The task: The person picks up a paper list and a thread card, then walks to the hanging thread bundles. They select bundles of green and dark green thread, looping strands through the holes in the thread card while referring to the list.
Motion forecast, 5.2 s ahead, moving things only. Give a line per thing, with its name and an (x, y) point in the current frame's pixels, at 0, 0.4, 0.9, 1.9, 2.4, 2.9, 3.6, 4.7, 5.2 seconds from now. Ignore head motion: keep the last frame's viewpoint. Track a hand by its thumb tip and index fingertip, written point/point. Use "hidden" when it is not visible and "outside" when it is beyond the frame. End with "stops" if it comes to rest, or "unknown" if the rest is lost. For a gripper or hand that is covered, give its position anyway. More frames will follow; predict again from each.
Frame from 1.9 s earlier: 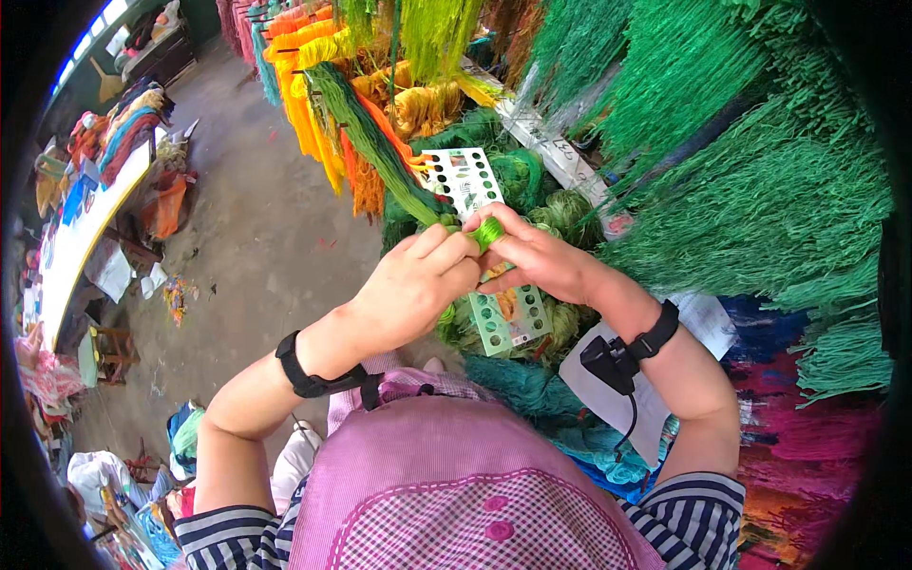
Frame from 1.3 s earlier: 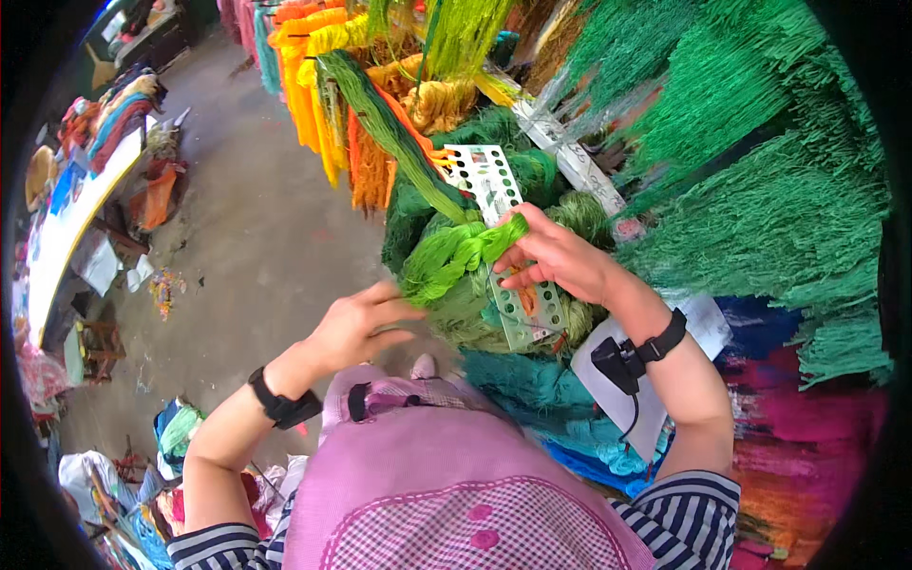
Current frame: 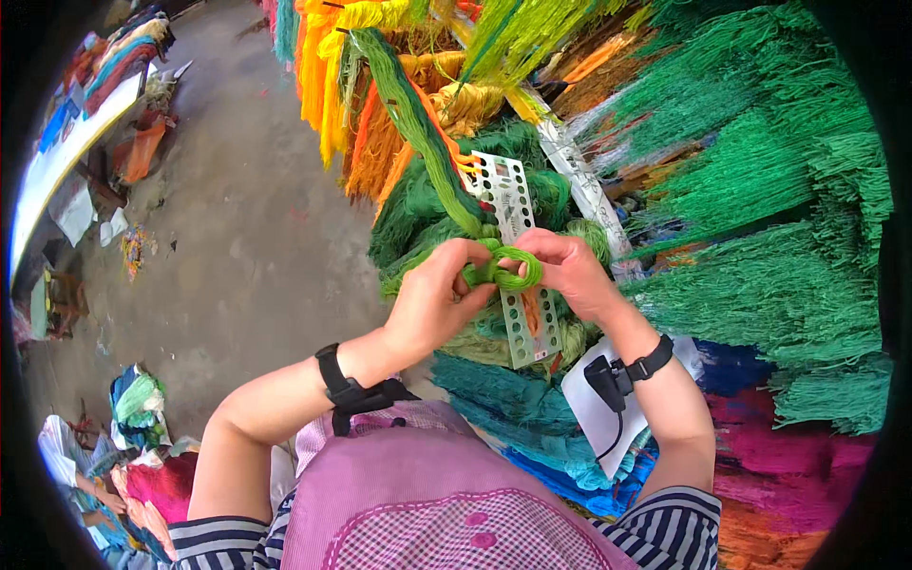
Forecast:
bright green thread bundle: (487, 268) (483, 268) (488, 264) (451, 270) (492, 274) (490, 268) (459, 277) stops
lime yellow-green thread bundle: hidden hidden hidden hidden hidden hidden outside hidden (231, 183)
left hand: (482, 290)/(481, 263) (476, 275)/(467, 276) (458, 234)/(470, 269) (421, 287)/(422, 286) (487, 261)/(492, 271) (489, 280)/(485, 294) (325, 281)/(337, 283) (191, 214)/(193, 216) (188, 204)/(209, 145)
right hand: (514, 272)/(505, 269) (489, 277)/(489, 262) (515, 277)/(524, 265) (500, 276)/(505, 255) (538, 240)/(553, 212) (538, 243)/(550, 217) (556, 201)/(577, 154) unknown

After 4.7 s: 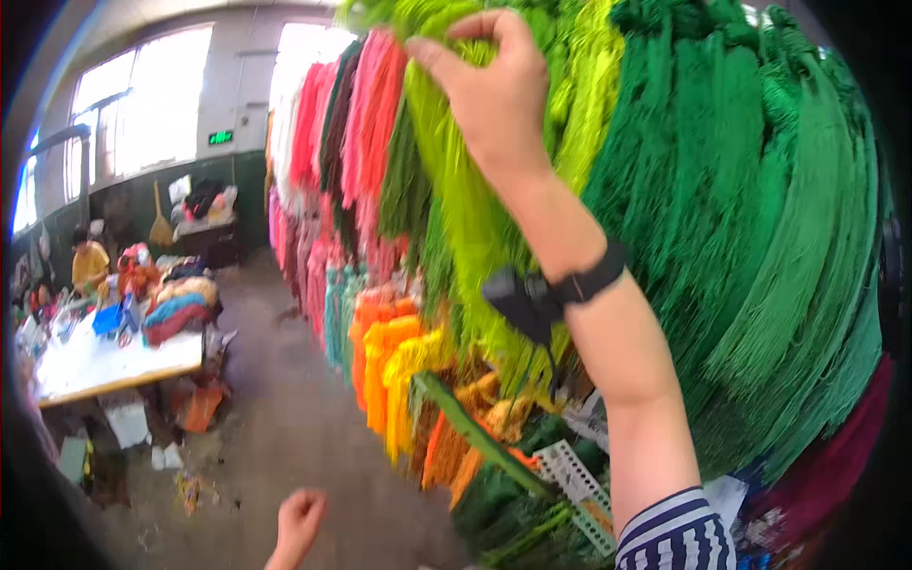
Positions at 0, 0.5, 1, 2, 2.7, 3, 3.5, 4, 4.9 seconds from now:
lime yellow-green thread bundle: (459, 185) (391, 499) outside outside outside stops
left hand: (322, 504)/(322, 504) (404, 519)/(400, 487) (438, 526)/(421, 536) outside outside/(597, 565) outside/(598, 557) outside outside outside/(607, 569)
right hand: (422, 46)/(455, 31) (441, 524)/(443, 507) outside outside outside outside outside outside outside

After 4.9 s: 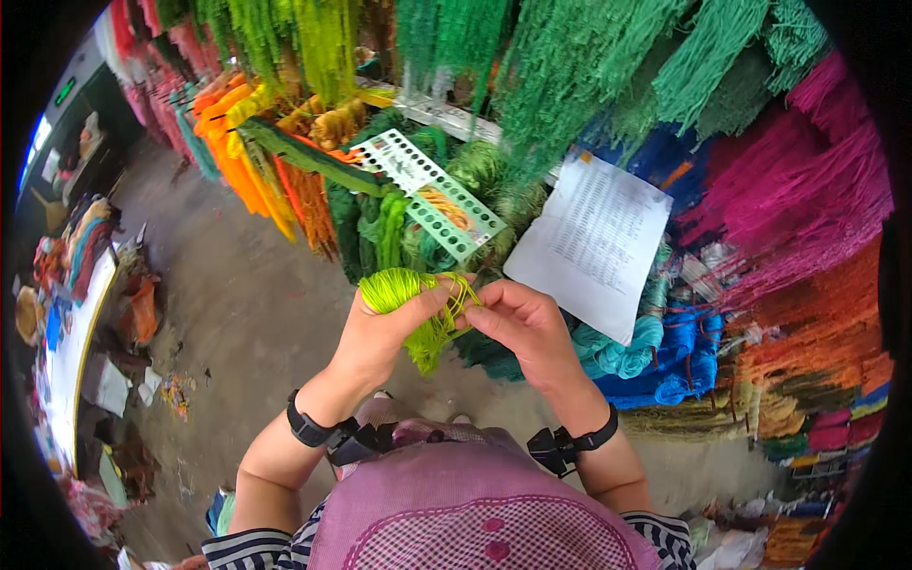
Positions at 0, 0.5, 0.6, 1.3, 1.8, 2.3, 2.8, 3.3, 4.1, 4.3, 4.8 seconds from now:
lime yellow-green thread bundle: (410, 302) (369, 341) (368, 345) (348, 340) (341, 351) (332, 355) (346, 370) (344, 373) (329, 363) (327, 357) (339, 371)
left hand: (443, 293)/(451, 280) (367, 299)/(400, 289) (360, 305)/(399, 293) (374, 327)/(388, 313) (374, 340)/(383, 320) (368, 346)/(378, 323) (296, 333)/(368, 318) (308, 319)/(355, 302) (333, 330)/(357, 321) (335, 335)/(355, 323) (331, 340)/(341, 330)
right hand: (472, 314)/(465, 314) (439, 302)/(417, 303) (417, 314)/(398, 310) (414, 332)/(405, 333) (410, 334)/(397, 335) (395, 340)/(399, 348) (376, 329)/(358, 326) (371, 337)/(359, 342) (364, 355)/(349, 346) (377, 325)/(361, 327) (380, 353)/(370, 344)

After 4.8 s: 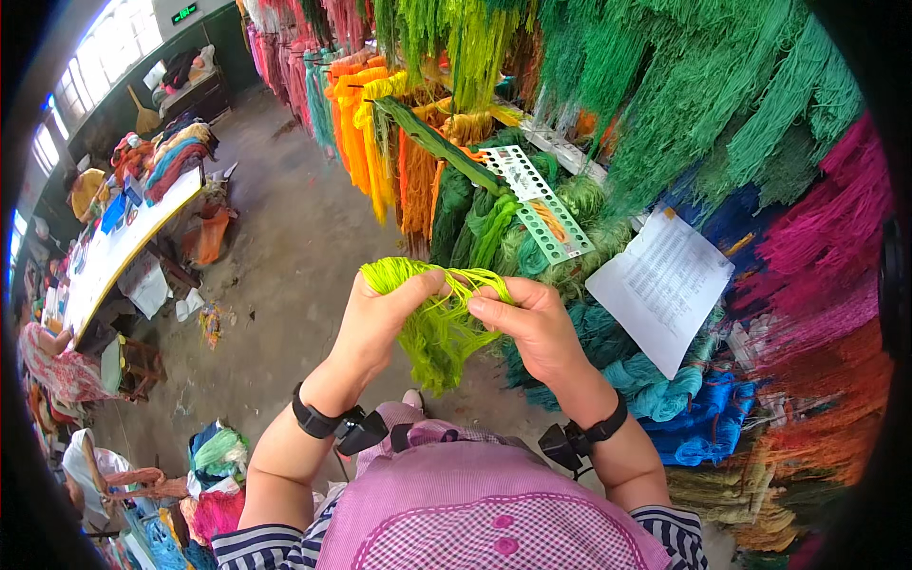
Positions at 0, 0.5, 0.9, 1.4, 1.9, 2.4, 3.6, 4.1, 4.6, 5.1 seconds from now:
lime yellow-green thread bundle: (433, 311) (434, 303) (436, 312) (442, 313) (441, 307) (445, 309) (435, 289) (438, 279) (431, 255) (486, 279)
left hand: (438, 281)/(447, 278) (453, 292)/(460, 276) (448, 274)/(466, 265) (405, 246)/(477, 267) (454, 284)/(464, 284) (416, 251)/(476, 263) (458, 278)/(461, 259) (453, 250)/(465, 246) (422, 214)/(442, 222) (288, 195)/(280, 202)
right hand: (478, 304)/(468, 297) (481, 307)/(471, 296) (469, 297)/(454, 286) (467, 294)/(456, 290) (473, 301)/(464, 290) (467, 290)/(459, 294) (486, 284)/(475, 273) (487, 250)/(469, 253) (497, 240)/(484, 234) (778, 341)/(776, 342)

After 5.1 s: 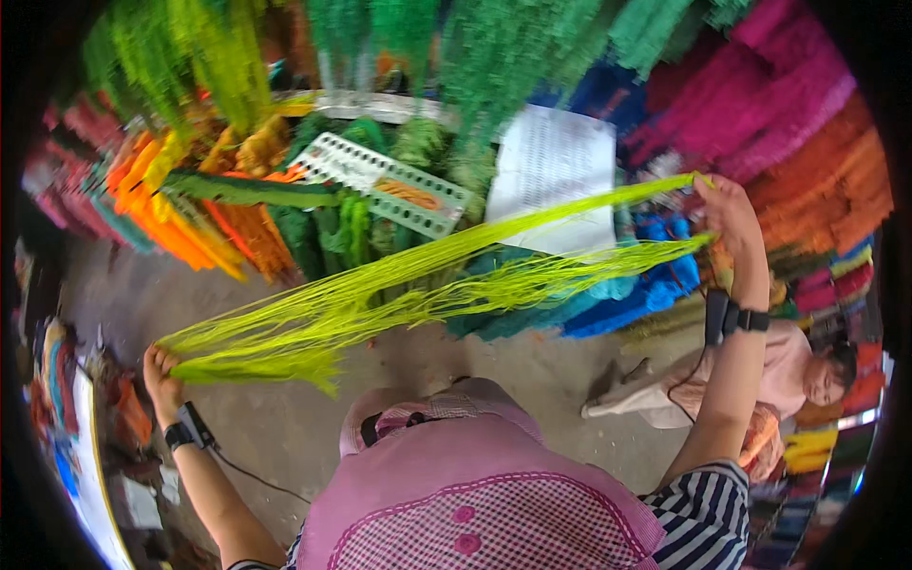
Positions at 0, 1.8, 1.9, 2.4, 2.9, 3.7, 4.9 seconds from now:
white and green perforated thread card: (382, 182) (376, 191) (374, 192) (373, 193) (375, 195) (377, 197) (363, 197)
lime yellow-green thread bundle: (385, 302) (339, 266) (340, 264) (344, 261) (344, 258) (326, 270) (327, 244)
left hand: (153, 343)/(153, 355) (380, 228)/(379, 227) (383, 227)/(381, 225) (378, 228)/(381, 221) (381, 228)/(382, 225) (317, 244)/(335, 244) (368, 224)/(370, 217)
right hand: (697, 179)/(693, 179) (386, 205)/(383, 200) (383, 202)/(386, 203) (384, 213)/(386, 211) (388, 213)/(380, 207) (390, 214)/(384, 214) (385, 216)/(377, 209)

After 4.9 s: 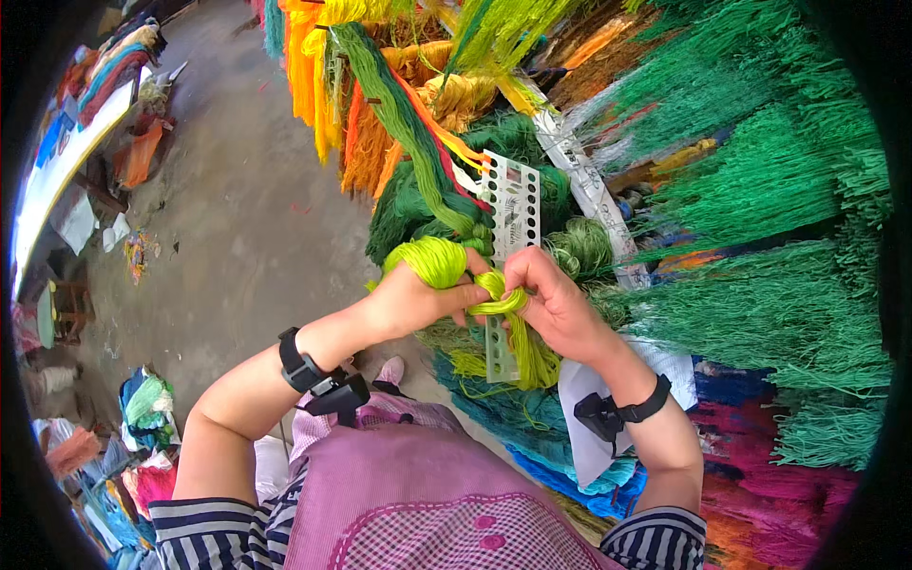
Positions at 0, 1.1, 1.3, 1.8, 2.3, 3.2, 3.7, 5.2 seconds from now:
white and green perforated thread card: (512, 264) (513, 275) (516, 271) (506, 274) (498, 284) (513, 277) stops
lime yellow-green thread bundle: (439, 265) (438, 269) (443, 256) (445, 247) (445, 253) (330, 234) (414, 265) (397, 278)
left hand: (493, 294)/(498, 287) (480, 297)/(483, 288) (483, 293)/(483, 282) (447, 242)/(447, 232) (432, 261)/(444, 280) (365, 242)/(368, 218) (463, 287)/(463, 287) (435, 310)/(440, 303)
right hand: (509, 296)/(512, 287) (517, 317)/(508, 303) (514, 302)/(511, 278) (511, 305)/(512, 288) (515, 304)/(514, 292) (510, 288)/(519, 272) (496, 286)/(485, 275) (475, 327)/(489, 273)

